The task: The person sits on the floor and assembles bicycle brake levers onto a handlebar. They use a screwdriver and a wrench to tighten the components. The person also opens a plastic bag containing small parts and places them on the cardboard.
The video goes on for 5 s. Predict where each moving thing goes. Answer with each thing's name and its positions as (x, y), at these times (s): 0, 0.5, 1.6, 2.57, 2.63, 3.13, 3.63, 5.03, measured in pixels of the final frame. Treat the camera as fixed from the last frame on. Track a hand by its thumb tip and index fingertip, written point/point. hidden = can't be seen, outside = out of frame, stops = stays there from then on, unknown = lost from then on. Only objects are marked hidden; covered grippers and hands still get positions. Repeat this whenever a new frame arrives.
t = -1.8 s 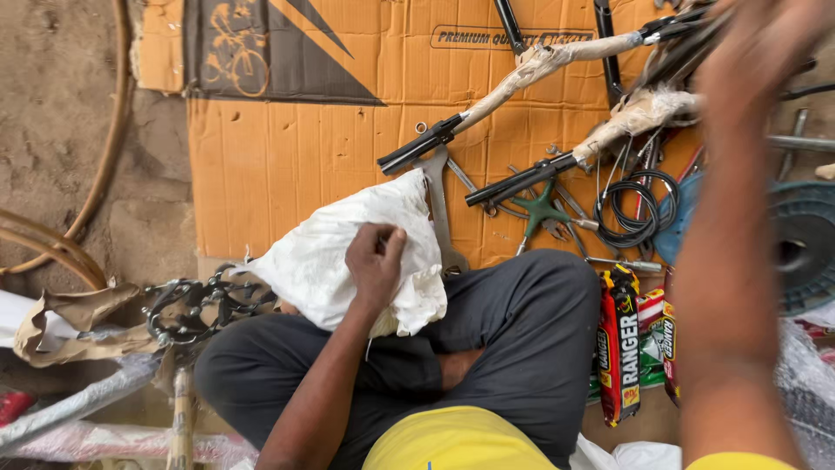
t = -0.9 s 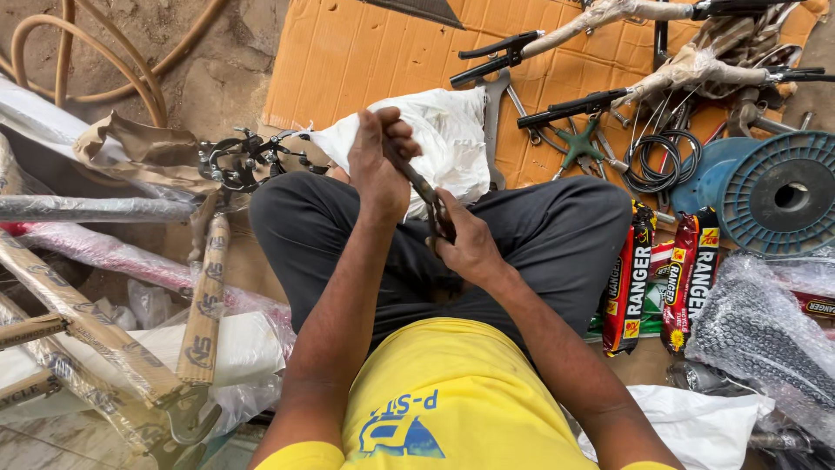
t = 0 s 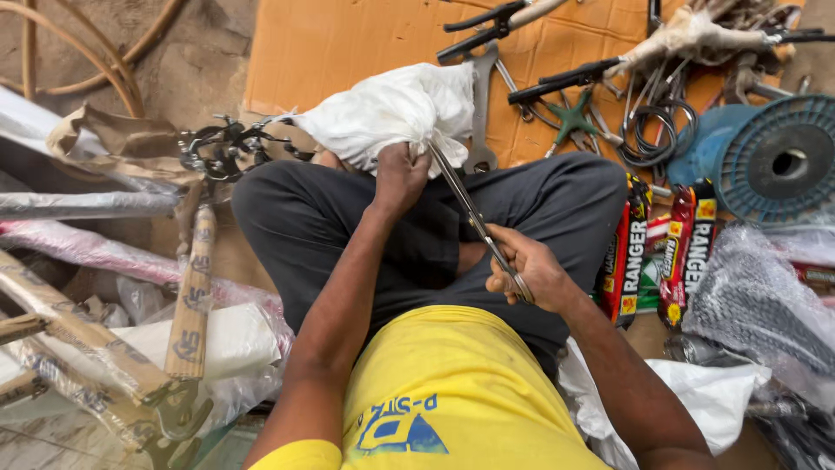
white woven sack: (389, 117) (383, 116) (376, 121) (393, 32) (391, 28) (388, 8) outside (453, 135)
large metal scissors: (475, 218) (465, 210) (634, 163) (733, 212) stops
wrapped handlebar with brake levers: (538, 9) (538, 9) (538, 9) (538, 9) (538, 9) (538, 9) hidden outside
left hand: (430, 162)/(421, 167) (436, 167)/(432, 169) (415, 139)/(431, 161) (380, 47)/(394, 67) (377, 46)/(392, 64) (387, 44)/(397, 68) (392, 32)/(401, 62) (374, 156)/(358, 171)
right hand: (488, 289)/(485, 232) (475, 277)/(478, 224) (604, 206)/(647, 173) (539, 83)/(539, 96) (544, 64)/(542, 80) (469, 42)/(464, 25) unknown

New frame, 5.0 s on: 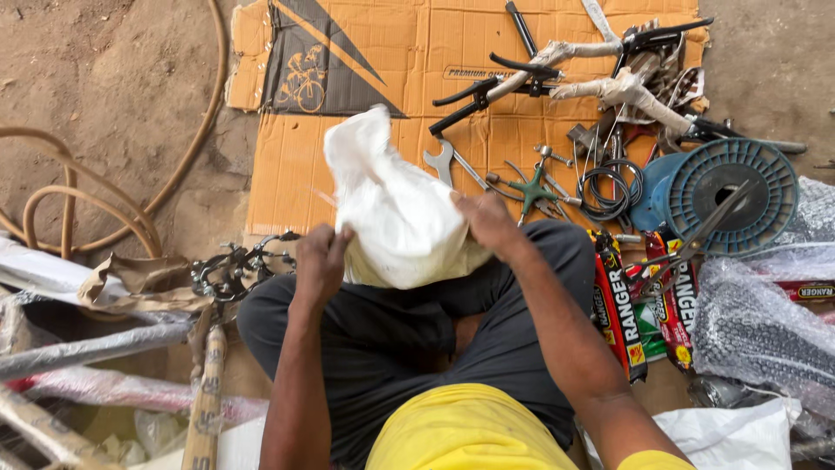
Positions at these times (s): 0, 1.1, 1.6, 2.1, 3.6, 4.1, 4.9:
white woven sack: (395, 209) (414, 149) (438, 148) (522, 125) outside outside hidden
clear packet of dark metal parts: hidden hidden hidden (425, 181) (408, 158) (473, 116) (467, 166)
left hand: (349, 227)/(337, 243) (352, 165)/(359, 191) (300, 90)/(317, 124) (406, 129)/(362, 87) outside (339, 425)/(331, 433) (370, 170)/(366, 137)
right hand: (459, 188)/(464, 216) (488, 162)/(487, 159) (586, 96)/(583, 99) (683, 79)/(706, 64) (420, 175)/(418, 136) (463, 123)/(475, 98) (472, 151)/(468, 142)

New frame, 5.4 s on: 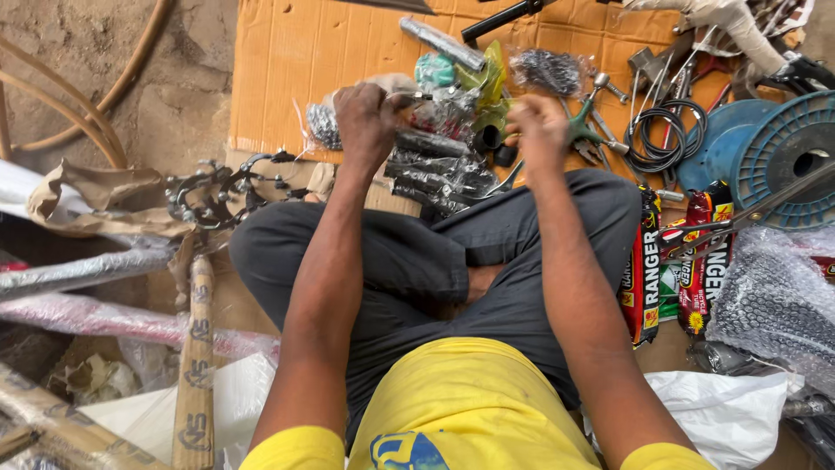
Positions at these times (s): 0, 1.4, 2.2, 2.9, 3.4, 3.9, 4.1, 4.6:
clear parts packet with red print: (391, 94) (623, 107) (436, 149) (363, 99) (371, 98) (370, 121) (383, 149) (243, 119)
clear parts packet with red print: (450, 114) (450, 114) (450, 114) (436, 110) (445, 127) (503, 71) (377, 67) (369, 97)
yellow plastic parts packet: (487, 81) (487, 81) (487, 81) (487, 81) (523, 129) (493, 137) stops
left hand: (393, 95)/(384, 111) (475, 144)/(463, 142) (410, 130)/(453, 120) (350, 94)/(374, 82) (362, 98)/(381, 91) (330, 110)/(372, 84) (327, 115)/(371, 87) (350, 134)/(350, 120)
right hand: (518, 106)/(521, 96) (638, 105)/(602, 84) (564, 140)/(561, 118) (430, 131)/(437, 96) (447, 142)/(462, 112) (505, 67)/(533, 48) (390, 102)/(399, 82) (425, 154)/(433, 137)

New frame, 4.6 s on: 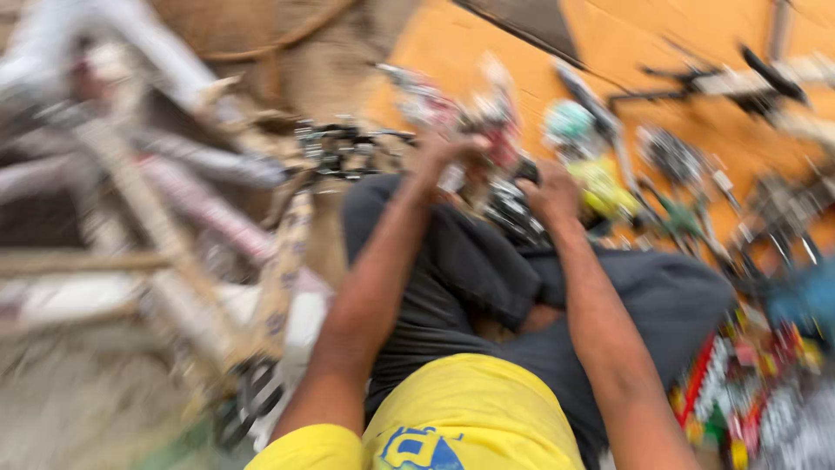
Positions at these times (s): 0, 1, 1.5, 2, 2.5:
clear parts packet with red print: (493, 120) (461, 162) (487, 149) (527, 154) (616, 187)
long plastic packet of black parts: (524, 176) (501, 168) (559, 141) (537, 168) (609, 191)
left hand: (476, 146)/(480, 134) (458, 146)/(459, 149) (475, 134)/(498, 132) (464, 110)/(440, 97) (411, 83)/(383, 67)
right hand: (521, 187)/(534, 175) (508, 187)/(522, 185) (571, 139)/(544, 133) (526, 173)/(535, 148) (622, 203)/(618, 181)

